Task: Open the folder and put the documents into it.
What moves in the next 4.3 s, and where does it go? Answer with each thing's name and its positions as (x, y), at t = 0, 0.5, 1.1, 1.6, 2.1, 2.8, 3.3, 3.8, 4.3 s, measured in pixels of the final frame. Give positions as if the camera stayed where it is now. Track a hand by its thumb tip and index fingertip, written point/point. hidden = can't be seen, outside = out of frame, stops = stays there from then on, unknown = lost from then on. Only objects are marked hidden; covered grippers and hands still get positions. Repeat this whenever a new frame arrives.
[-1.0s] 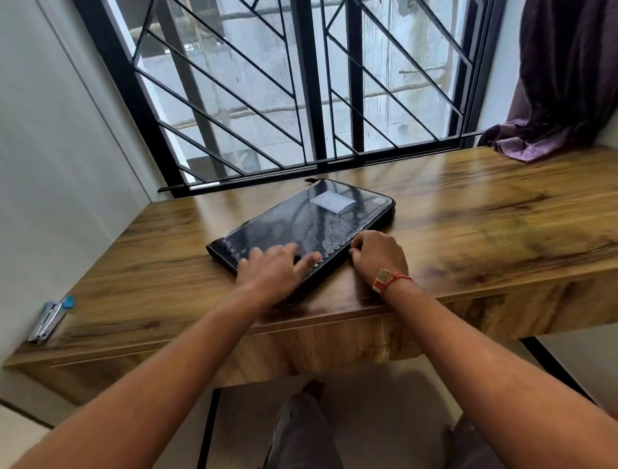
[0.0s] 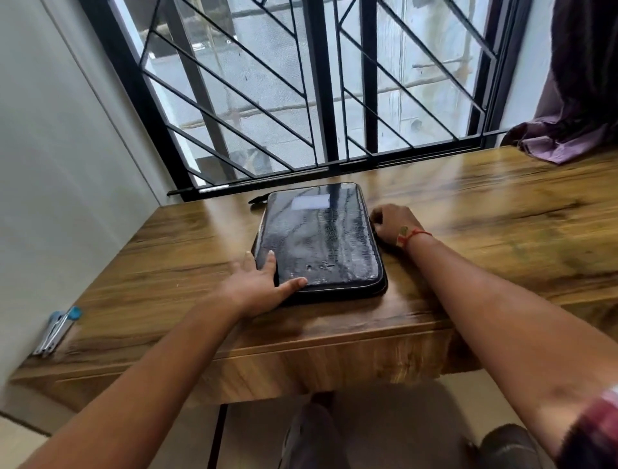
black zippered document folder: (317, 240) (317, 237) (317, 239) (317, 243) (312, 245) (312, 249) (311, 247) (315, 243) (231, 245)
left hand: (303, 281)/(271, 250) (339, 295)/(340, 246) (341, 290)/(339, 248) (343, 292)/(340, 249) (335, 262)/(333, 245) (243, 209)/(287, 213) (272, 217)/(286, 227) (289, 258)/(266, 254) (196, 259)/(177, 256)
right hand: (377, 225)/(370, 223) (379, 224)/(372, 225) (391, 249)/(383, 251) (387, 288)/(385, 288) (336, 299)/(339, 294) (261, 307)/(265, 301) (273, 294)/(282, 292) (354, 259)/(378, 273) (262, 263)/(276, 261)

